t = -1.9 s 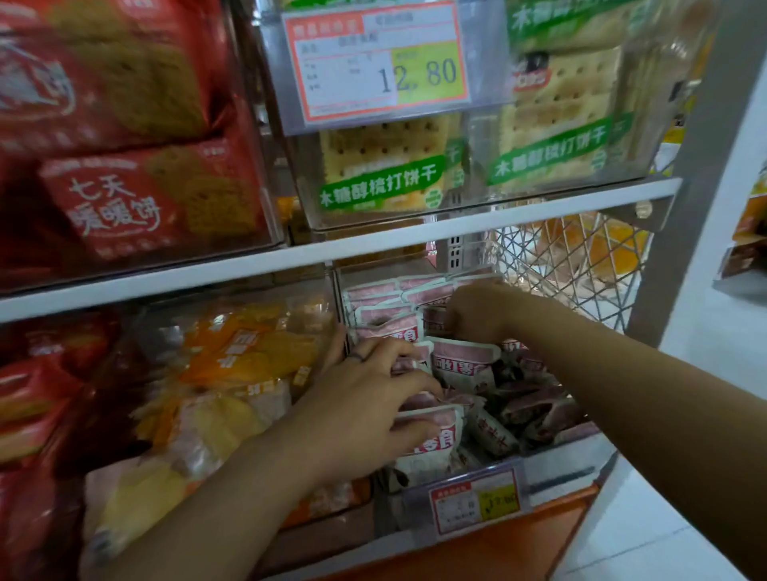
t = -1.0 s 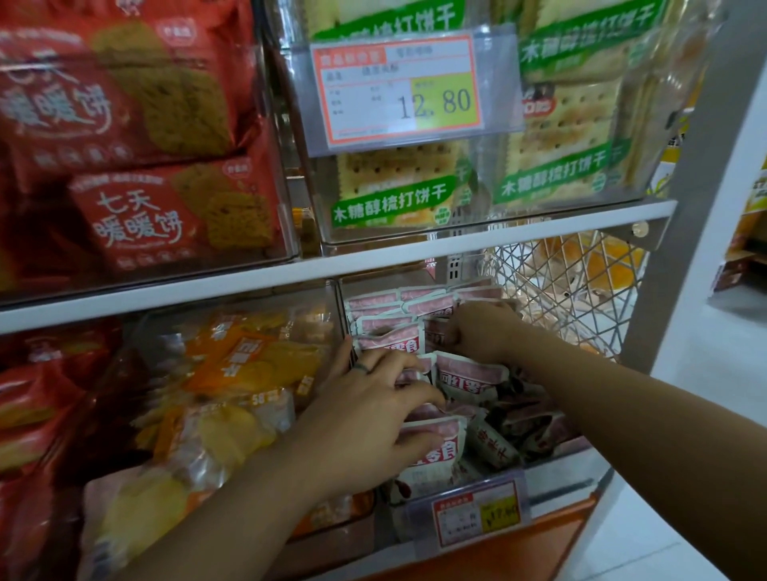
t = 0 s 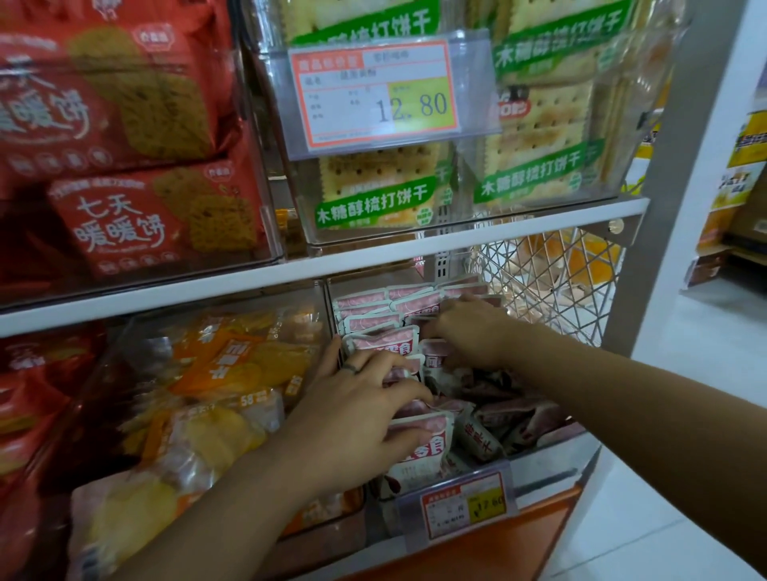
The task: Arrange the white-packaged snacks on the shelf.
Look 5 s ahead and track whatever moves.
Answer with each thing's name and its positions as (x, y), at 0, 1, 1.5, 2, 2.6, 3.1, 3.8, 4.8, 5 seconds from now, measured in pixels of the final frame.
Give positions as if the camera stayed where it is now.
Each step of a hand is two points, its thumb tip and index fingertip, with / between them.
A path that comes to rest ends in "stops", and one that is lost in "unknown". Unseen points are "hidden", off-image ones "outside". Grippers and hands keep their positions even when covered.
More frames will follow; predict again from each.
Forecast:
white and pink snack pouch: hidden (454, 403) (457, 390) (473, 414) (458, 360) (458, 360) (458, 360) hidden hidden
white and pink snack pouch: (476, 438) (476, 438) (476, 438) hidden hidden hidden (471, 440) (497, 387) (499, 396)
left hand: (437, 427)/(436, 387) (433, 423)/(439, 334) (430, 431)/(413, 366) (424, 438)/(398, 377) (431, 456)/(397, 422) (403, 415)/(398, 396) (406, 418)/(398, 391) (459, 419)/(445, 357) (459, 419)/(449, 358)
right hand: (438, 358)/(423, 338) (505, 356)/(497, 360) (461, 385)/(466, 382) (454, 372)/(453, 373) (458, 430)/(430, 435) (424, 423)/(416, 428) (437, 413)/(433, 413) (526, 344)/(498, 329) (534, 362)/(503, 349)

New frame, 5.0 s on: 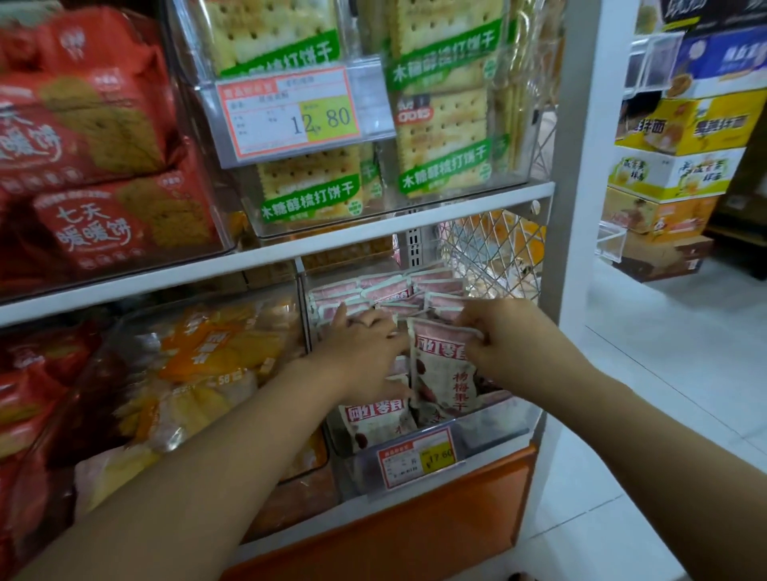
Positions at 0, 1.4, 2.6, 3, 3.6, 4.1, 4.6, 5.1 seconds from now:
white and pink snack pouch: (445, 363) (428, 385) (436, 391) (436, 391) hidden hidden (446, 394) (438, 394)
white and pink snack pouch: hidden (493, 303) (468, 313) (488, 301) (421, 310) (417, 344) (414, 351) hidden
left hand: (417, 387)/(411, 336) (421, 357)/(409, 367) (432, 359)/(424, 340) (446, 370)/(453, 360) (448, 364)/(462, 365) (470, 385)/(445, 388) (434, 373)/(421, 373) (461, 374)/(436, 312)
right hand: (473, 331)/(450, 323) (531, 255)/(521, 253) (513, 282)/(505, 282) (540, 268)/(529, 260) (460, 288)/(456, 292) (428, 312)/(421, 319) (458, 324)/(441, 326) (510, 369)/(469, 357)

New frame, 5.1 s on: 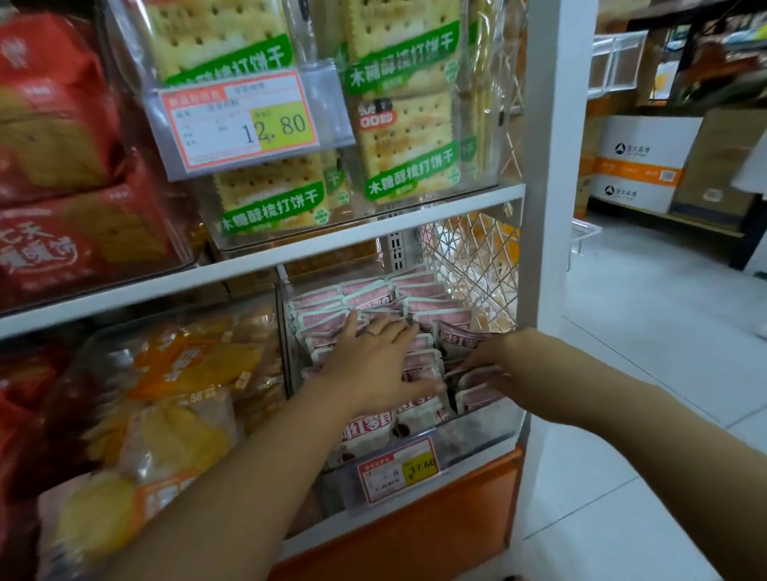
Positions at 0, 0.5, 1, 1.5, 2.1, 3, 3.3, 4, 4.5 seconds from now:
white and pink snack pouch: (482, 401) (482, 401) (482, 401) (482, 401) (482, 401) (477, 396) (466, 384) (466, 390) (466, 390)
left hand: (443, 380)/(417, 317) (443, 389)/(413, 330) (441, 388)/(406, 341) (443, 391)/(412, 341) (430, 398)/(381, 361) (452, 349)/(465, 331) (441, 336)/(447, 319) (455, 319)/(452, 323) (369, 392)/(372, 374)
right hand: (492, 373)/(451, 362) (469, 367)/(439, 328) (461, 372)/(443, 332) (466, 369)/(446, 347) (461, 374)/(438, 355) (492, 378)/(455, 362) (483, 382)/(457, 353) (490, 374)/(460, 329) (425, 362)/(402, 340)

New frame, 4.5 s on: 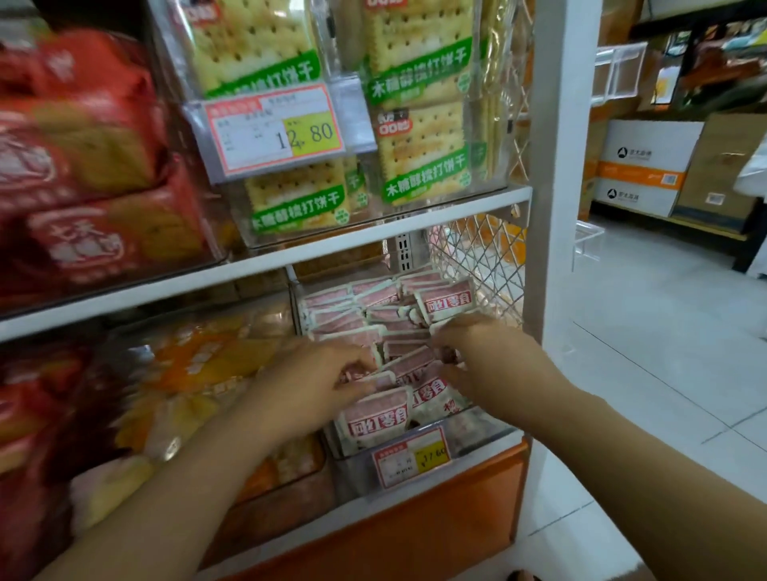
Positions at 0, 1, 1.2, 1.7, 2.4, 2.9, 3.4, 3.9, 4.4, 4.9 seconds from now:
white and pink snack pouch: (473, 384) (473, 384) (476, 385) (436, 386) (429, 395) stops
white and pink snack pouch: (447, 304) (447, 304) (447, 304) (447, 304) (447, 304) (444, 304) (429, 308) hidden hidden hidden
left hand: (382, 385)/(384, 368) (383, 403)/(388, 363) (415, 398)/(427, 378) (384, 400)/(397, 362) (411, 381)/(415, 353) (447, 389)/(438, 332) (453, 377)/(428, 313) (438, 372)/(417, 307) (392, 311)/(375, 326) (391, 306)/(389, 309)
right hand: (435, 357)/(413, 336) (465, 365)/(458, 357) (468, 364)/(472, 364) (430, 356)/(433, 362) (485, 353)/(457, 345) (451, 346)/(432, 311) (446, 346)/(433, 289) (446, 337)/(426, 323) (425, 322)/(432, 324) (418, 307)/(417, 308)

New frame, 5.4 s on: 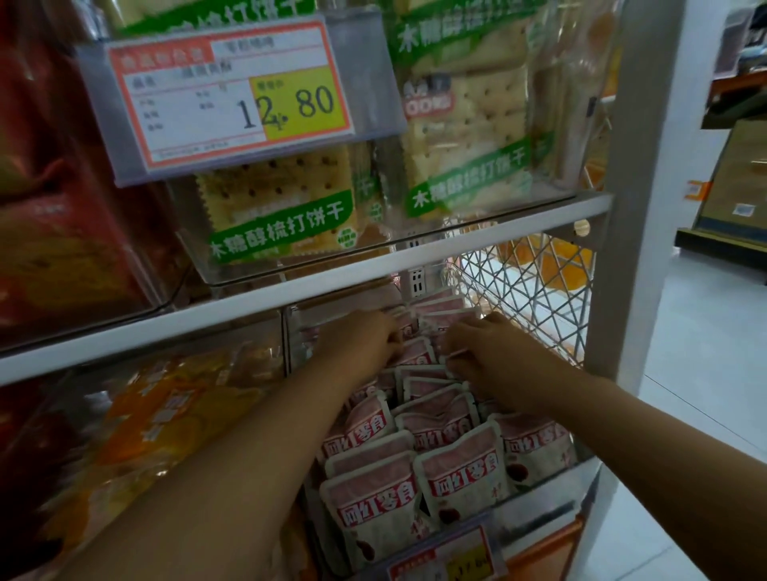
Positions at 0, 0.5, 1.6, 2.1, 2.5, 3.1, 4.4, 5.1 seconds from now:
white and pink snack pouch: (411, 356) (408, 356) (403, 363) (428, 379) hidden hidden hidden hidden
left hand: (404, 341)/(402, 343) (392, 373)/(395, 369) (406, 323)/(409, 335) (433, 365)/(426, 369) (419, 409)/(439, 365) (417, 411)/(432, 374) (382, 339)/(373, 348) (471, 347)/(473, 337)
right hand: (444, 356)/(437, 343) (421, 365)/(416, 355) (428, 394)/(433, 412) (443, 354)/(438, 367) (416, 350)/(419, 354) (430, 346)/(411, 357) (462, 372)/(460, 367) (539, 425)/(502, 386)

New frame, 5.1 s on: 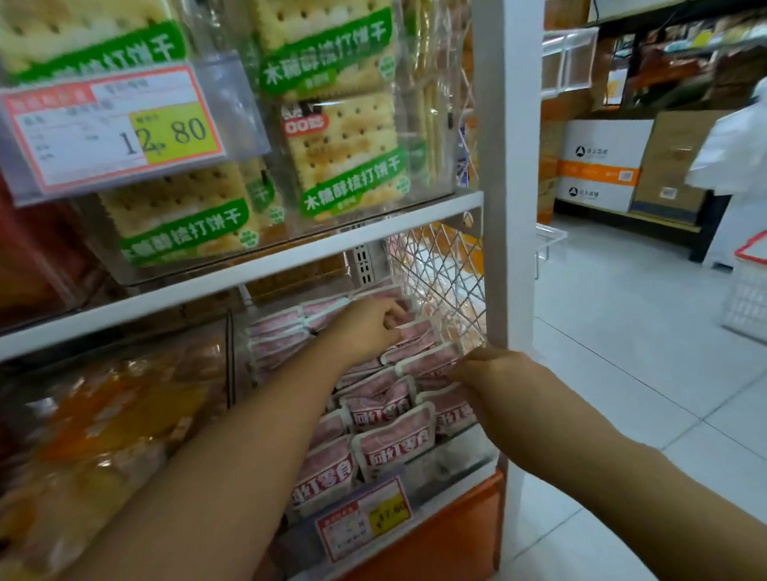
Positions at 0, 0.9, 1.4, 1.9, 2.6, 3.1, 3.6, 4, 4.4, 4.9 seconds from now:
left hand: (403, 329)/(407, 321) (393, 306)/(398, 309) (434, 358)/(441, 337) (443, 402)/(459, 357) (340, 436)/(332, 414) (320, 436)/(316, 420) (312, 422)/(322, 415) (312, 421)/(323, 417) (319, 417)/(321, 382) (319, 419)/(322, 388)
right hand: (448, 389)/(419, 359) (429, 398)/(406, 374) (471, 393)/(424, 372) (496, 344)/(487, 333) (362, 415)/(337, 387) (339, 401)/(335, 376) (352, 338)/(368, 342) (358, 325)/(342, 342) (333, 330)/(328, 335) (350, 319)/(344, 326)

